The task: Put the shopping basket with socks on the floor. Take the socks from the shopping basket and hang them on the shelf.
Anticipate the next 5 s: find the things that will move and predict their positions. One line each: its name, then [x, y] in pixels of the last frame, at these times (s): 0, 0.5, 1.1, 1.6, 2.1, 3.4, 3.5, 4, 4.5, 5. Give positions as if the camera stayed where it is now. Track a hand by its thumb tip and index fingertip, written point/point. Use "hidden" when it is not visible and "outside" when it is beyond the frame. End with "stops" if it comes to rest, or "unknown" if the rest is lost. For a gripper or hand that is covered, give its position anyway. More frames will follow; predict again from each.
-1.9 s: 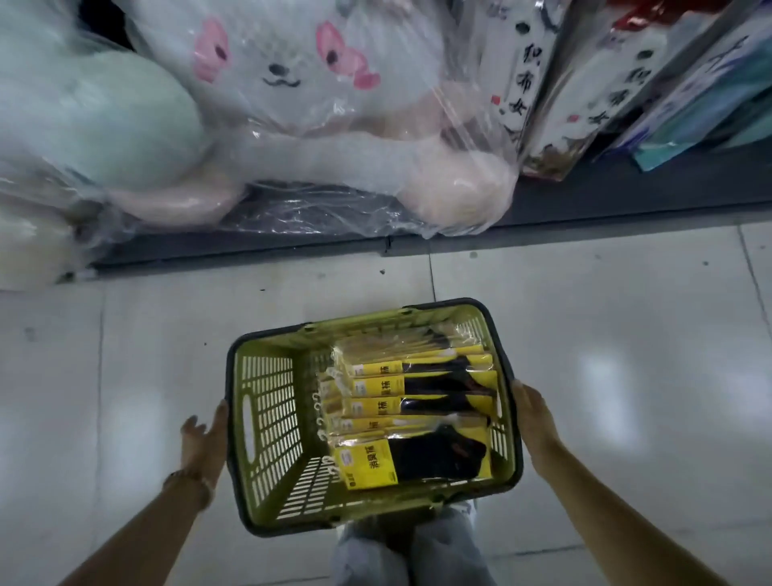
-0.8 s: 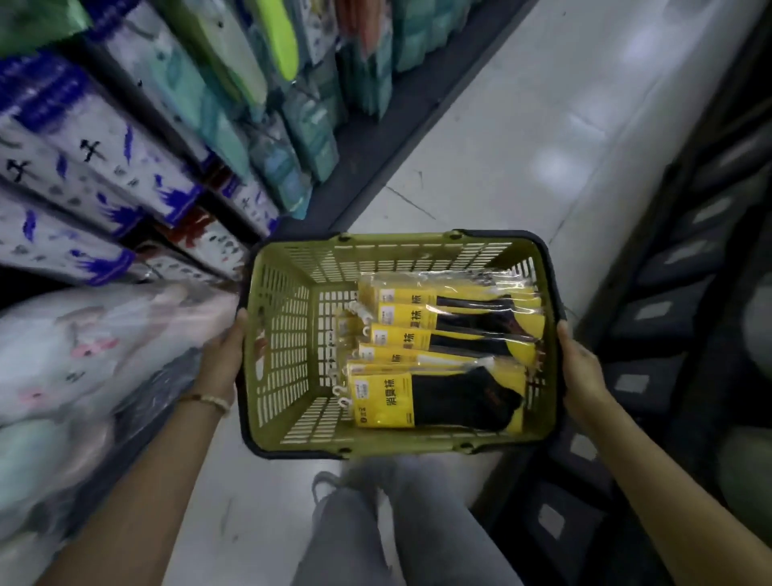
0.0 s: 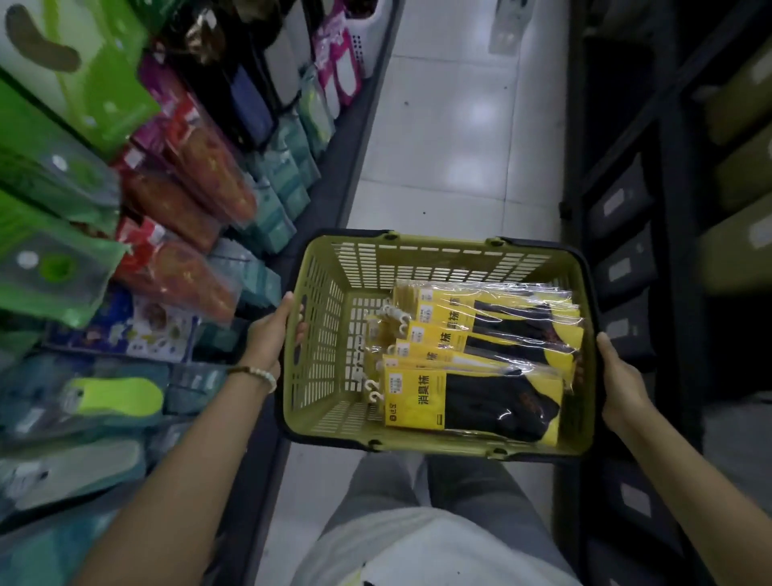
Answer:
green shopping basket: [439, 344] [478, 92] outside outside outside outside outside outside outside outside
black sock pack with red lettering: [473, 404] [473, 404] [473, 404] [473, 404] [473, 404] [473, 404] [473, 404] [473, 404] [473, 404] outside
left hand: [293, 294]/[307, 311] [354, 64]/[365, 82] outside outside outside outside outside outside outside outside
right hand: [596, 334]/[573, 354] [610, 77]/[593, 98] outside outside outside outside outside outside outside outside

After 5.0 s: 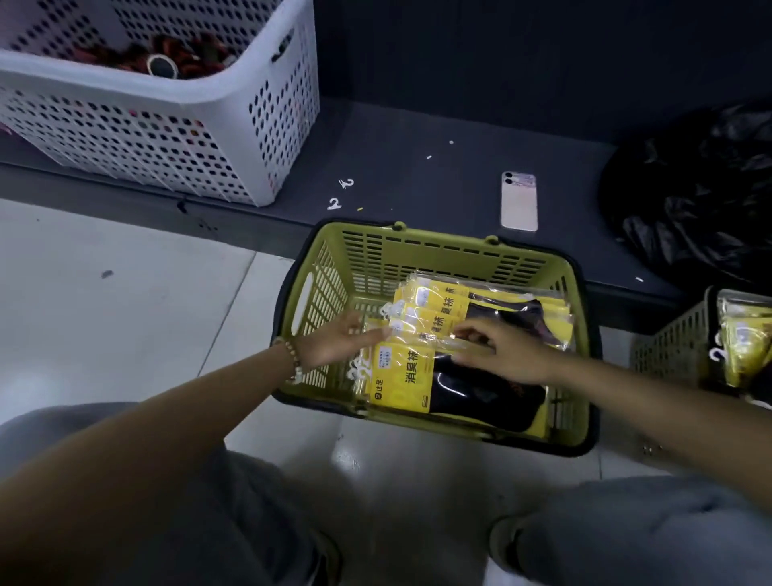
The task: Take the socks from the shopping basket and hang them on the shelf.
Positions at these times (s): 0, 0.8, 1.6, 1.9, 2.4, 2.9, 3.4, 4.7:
black sock pack with red lettering: [458, 387] [435, 301] outside outside outside outside outside hidden
grey sock pack: hidden hidden [334, 49] outside outside outside outside outside
left hand: [392, 326]/[394, 328] [393, 261]/[350, 251] outside outside outside outside outside outside
right hand: [451, 357]/[448, 328] [431, 266]/[437, 258] outside outside outside outside outside outside

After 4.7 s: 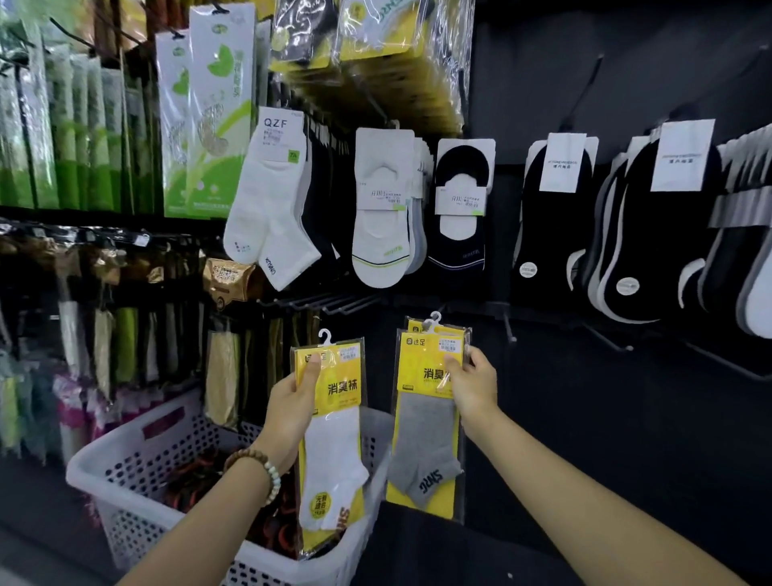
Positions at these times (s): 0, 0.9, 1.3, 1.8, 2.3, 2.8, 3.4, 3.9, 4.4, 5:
grey sock pack: [428, 425] [440, 366] hidden hidden hidden hidden hidden hidden hidden hidden
white sock pack with red lettering: [330, 447] [407, 466] [439, 431] [432, 395] [439, 394] [439, 394] [439, 394] [439, 394] [439, 394] hidden
black sock pack with round sticker: hidden hidden hidden hidden hidden outside outside outside [498, 531] [436, 441]
black sock pack with round sticker: hidden hidden hidden hidden hidden hidden hidden hidden [421, 524] [330, 430]
left hand: [317, 351]/[314, 393] [392, 369]/[406, 380] [404, 369]/[418, 367] [413, 355]/[406, 344] [429, 464]/[423, 443] outside outside outside [469, 461]/[452, 436] [327, 348]/[337, 348]
right hand: [447, 355]/[443, 350] [425, 391]/[418, 393] [462, 364]/[456, 372] [448, 353]/[446, 363] [504, 477]/[505, 459] outside outside outside [513, 448]/[515, 428] [459, 369]/[451, 365]

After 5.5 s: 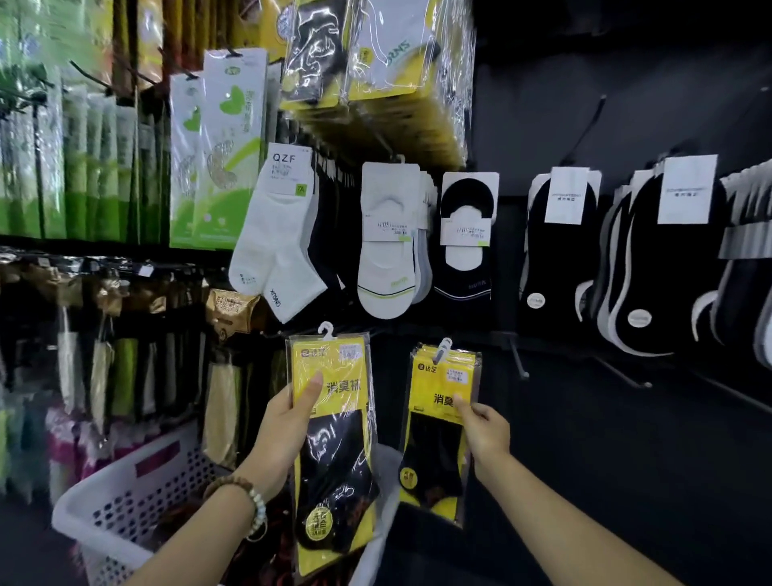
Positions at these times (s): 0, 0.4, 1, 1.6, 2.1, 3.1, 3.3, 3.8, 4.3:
black sock pack with round sticker: [334, 453] [363, 485] [444, 502] [438, 443] [450, 428] hidden hidden hidden hidden
black sock pack with round sticker: hidden hidden [363, 484] [334, 462] [385, 488] [437, 431] [441, 424] [432, 405] [432, 405]
left hand: [323, 373]/[320, 391] [354, 398]/[356, 397] [355, 392]/[360, 406] [328, 381]/[342, 390] [375, 406]/[388, 416] [425, 399]/[404, 375] [422, 419]/[401, 395] outside outside
right hand: [453, 396]/[455, 408] [445, 405]/[448, 406] [468, 407]/[468, 407] [454, 382]/[467, 393] [442, 409]/[437, 411] [454, 400]/[463, 404] [470, 439]/[477, 439] outside outside

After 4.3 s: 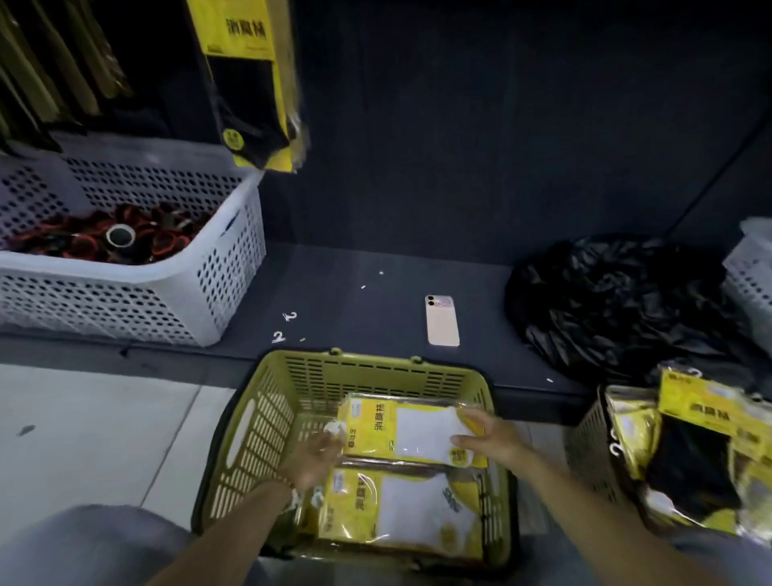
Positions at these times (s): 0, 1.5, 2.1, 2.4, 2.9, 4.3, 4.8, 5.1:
plain white sock pack: [413, 433] [264, 209] [155, 49] [174, 70] [189, 24] hidden hidden hidden
black sock pack with round sticker: hidden [225, 251] [16, 87] [36, 98] [92, 111] [238, 77] outside hidden
black sock pack with round sticker: hidden hidden hidden hidden hidden [114, 111] [218, 134] [237, 115]
left hand: [345, 435]/[342, 450] [251, 163]/[253, 145] outside outside outside/[37, 10] outside outside/[164, 3] outside
right hand: [455, 445]/[463, 419] [311, 157]/[310, 149] outside/[218, 0] [228, 9]/[231, 39] [252, 45]/[275, 60] [271, 41]/[288, 53] [199, 0]/outside outside

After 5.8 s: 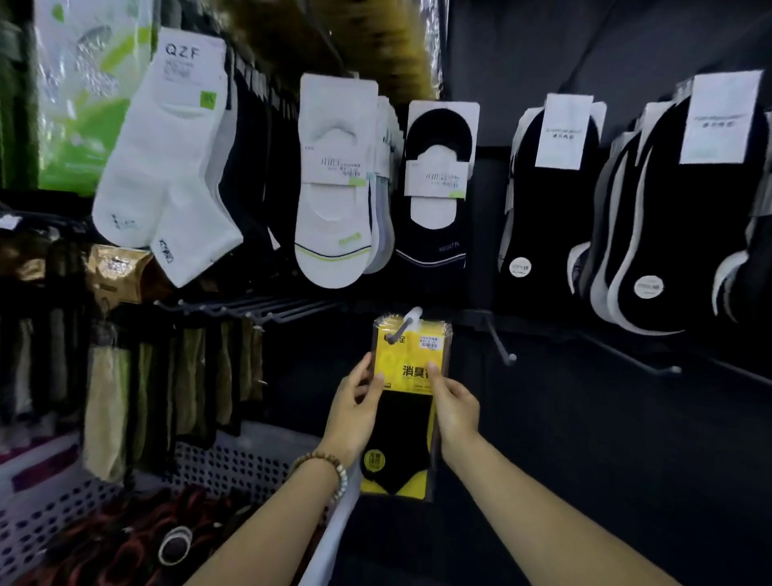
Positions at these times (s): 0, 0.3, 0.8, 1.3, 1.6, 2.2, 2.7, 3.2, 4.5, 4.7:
white sock pack with green lettering: hidden hidden hidden hidden hidden hidden hidden outside [441, 423] [441, 423]
black sock pack with yellow lettering: hidden hidden hidden hidden hidden hidden outside [237, 583] outside outside
left hand: [382, 371]/[370, 346] [381, 428]/[366, 405] outside outside outside outside outside [238, 415]/[210, 484] [304, 424]/[317, 428] [285, 404]/[321, 451]
right hand: [428, 363]/[422, 380] [471, 427]/[468, 435] outside unknown

